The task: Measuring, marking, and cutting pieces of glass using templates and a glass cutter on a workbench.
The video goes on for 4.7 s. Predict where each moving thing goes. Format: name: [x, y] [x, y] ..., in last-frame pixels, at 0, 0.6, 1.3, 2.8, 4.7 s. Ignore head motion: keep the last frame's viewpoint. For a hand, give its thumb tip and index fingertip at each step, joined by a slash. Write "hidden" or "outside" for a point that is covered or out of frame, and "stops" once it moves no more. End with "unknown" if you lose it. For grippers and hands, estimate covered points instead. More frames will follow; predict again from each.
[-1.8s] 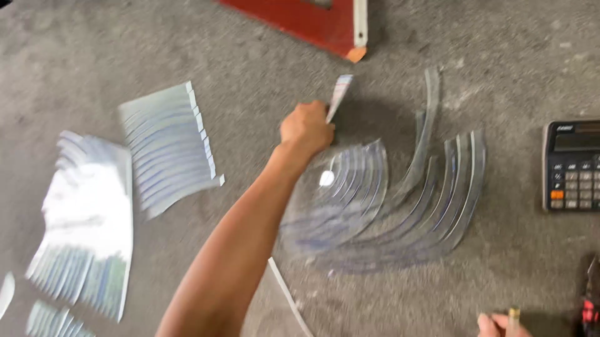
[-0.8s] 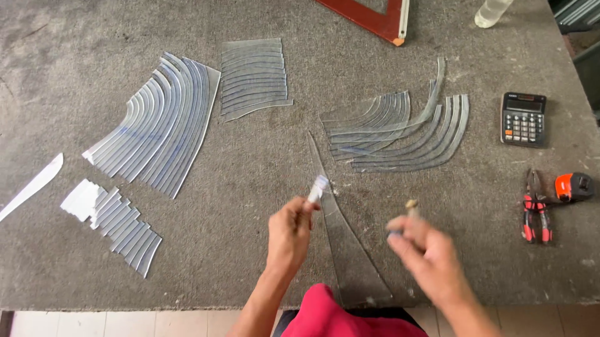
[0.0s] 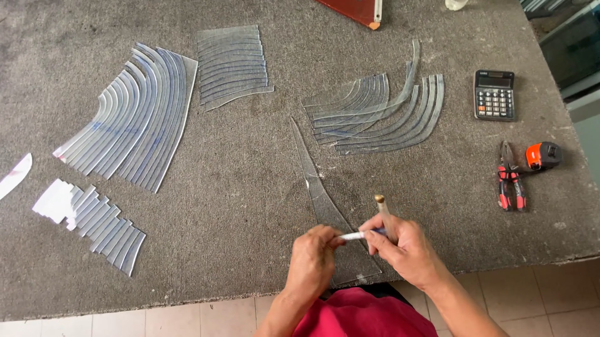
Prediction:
white marker with blue cap: [356, 235] [415, 204] [414, 191] [406, 178] [406, 178]
glass cutter with brass ball end: [386, 223] [443, 215] [445, 204] outside [451, 225]
long tapered glass piece: [327, 213] [330, 224] [298, 200] hidden [266, 200]
left hand: [339, 241]/[344, 245] [319, 205]/[301, 202] [280, 197]/[280, 195] unknown
right hand: [366, 240]/[362, 241] [426, 209]/[425, 206] [430, 207]/[433, 204] outside [434, 234]/[432, 232]

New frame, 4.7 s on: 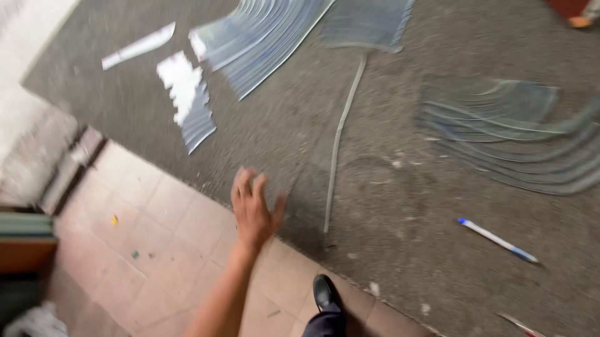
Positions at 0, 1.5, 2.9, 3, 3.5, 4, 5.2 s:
glass cutter with brass ball end: [520, 326] [330, 216] [321, 222] [321, 221] [320, 222] [325, 224] [299, 236]
left hand: [289, 198]/[275, 180] [310, 201]/[280, 152] [310, 203]/[277, 154] [309, 203]/[277, 154] [308, 203]/[277, 154] [308, 204]/[279, 154] [305, 191]/[285, 143]
right hand: [490, 319]/[487, 315] [316, 222]/[311, 216] [305, 221]/[310, 222] [305, 221]/[310, 223] [304, 220]/[309, 221] [310, 222]/[315, 223] [299, 218]/[298, 225]

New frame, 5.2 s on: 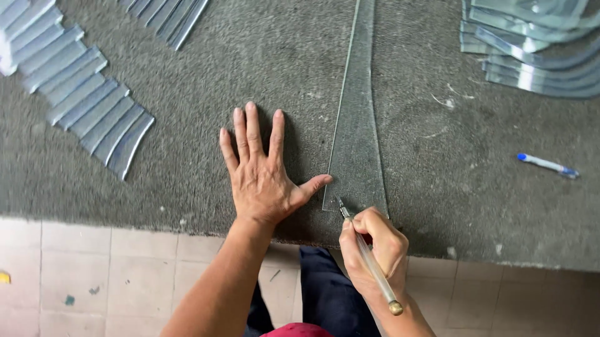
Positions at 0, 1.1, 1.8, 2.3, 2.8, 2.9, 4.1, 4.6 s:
glass cutter with brass ball end: [368, 256] outside outside [281, 292] [282, 289] [283, 287] [291, 289] [293, 282]
long tapered glass piece: [356, 122] [334, 121] [313, 153] [327, 173] stops
left hand: [334, 179]/[277, 112] [329, 166]/[362, 137] [302, 209]/[339, 176] [314, 236]/[362, 188] [324, 235]/[368, 186] [325, 236]/[368, 186] [330, 235]/[371, 187] [332, 238]/[373, 189]
right hand: [350, 226]/[359, 240] [351, 333]/[347, 324] outside [284, 323]/[285, 304] [288, 313]/[289, 293] stops

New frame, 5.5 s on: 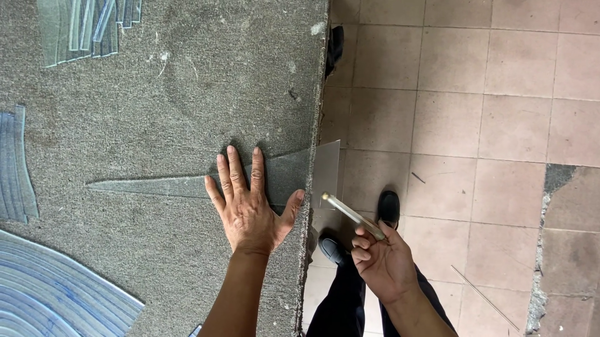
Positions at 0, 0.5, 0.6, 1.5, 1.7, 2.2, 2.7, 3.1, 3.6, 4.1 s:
glass cutter with brass ball end: [358, 219] [356, 219] [354, 218] [351, 222] [352, 222] [444, 258] [392, 206] [334, 188] [333, 153] [344, 2]
long tapered glass piece: [248, 183] [248, 183] [248, 183] [248, 183] [248, 183] [248, 183] [248, 183] [229, 202] [230, 204] [232, 194]
left hand: [303, 190]/[254, 151] [301, 189]/[252, 151] [301, 190]/[251, 150] [297, 190]/[247, 152] [298, 190]/[246, 152] [276, 209]/[227, 184] [277, 292]/[269, 287] [269, 277]/[266, 267] [239, 214]/[240, 215] [220, 222]/[221, 224]
right hand: [381, 224]/[368, 221] [379, 223]/[362, 218] [378, 224]/[363, 218] [373, 229]/[359, 223] [378, 229]/[358, 224] [463, 241]/[447, 249] [363, 195]/[362, 196] [306, 194]/[310, 194] [334, 169]/[320, 164] outside/[332, 16]

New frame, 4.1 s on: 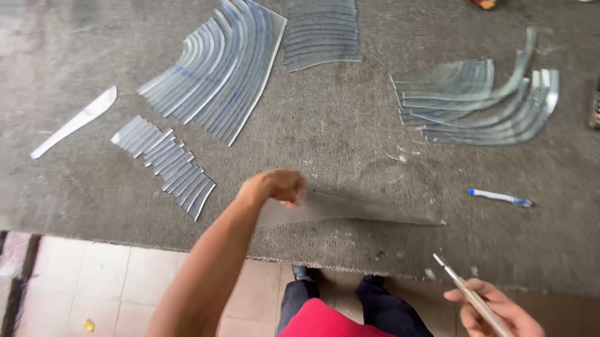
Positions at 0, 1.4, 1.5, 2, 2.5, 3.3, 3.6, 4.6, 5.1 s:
glass cutter with brass ball end: [473, 300] [342, 171] [338, 171] [337, 176] [335, 183] [331, 180] [332, 182] [330, 186] [336, 184]
long tapered glass piece: [317, 208] [347, 183] stops
left hand: [297, 200]/[296, 202] [297, 210]/[255, 190] [298, 210]/[256, 190] [302, 210]/[260, 191] stops
right hand: [482, 303]/[461, 288] [327, 185]/[323, 182] [324, 188]/[320, 184] [328, 190]/[319, 191] [322, 193]/[322, 192] [317, 190]/[322, 189] [318, 191]/[323, 190] [315, 192]/[321, 190] [321, 191]/[326, 188]

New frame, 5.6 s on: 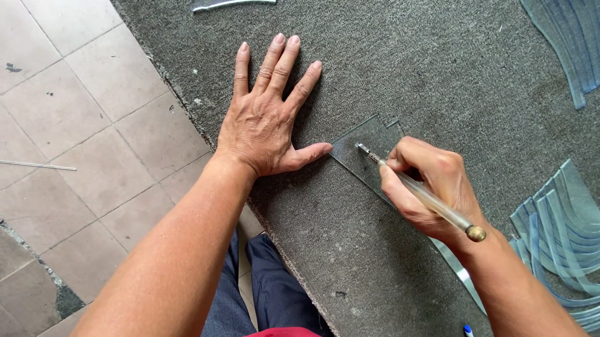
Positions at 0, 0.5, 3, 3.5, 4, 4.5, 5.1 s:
glass cutter with brass ball end: [419, 191] [420, 192] hidden hidden [53, 249] [160, 204] [174, 197]
long tapered glass piece: [404, 191] [404, 191] [404, 191] [404, 191] [330, 136] [320, 146] [316, 147]

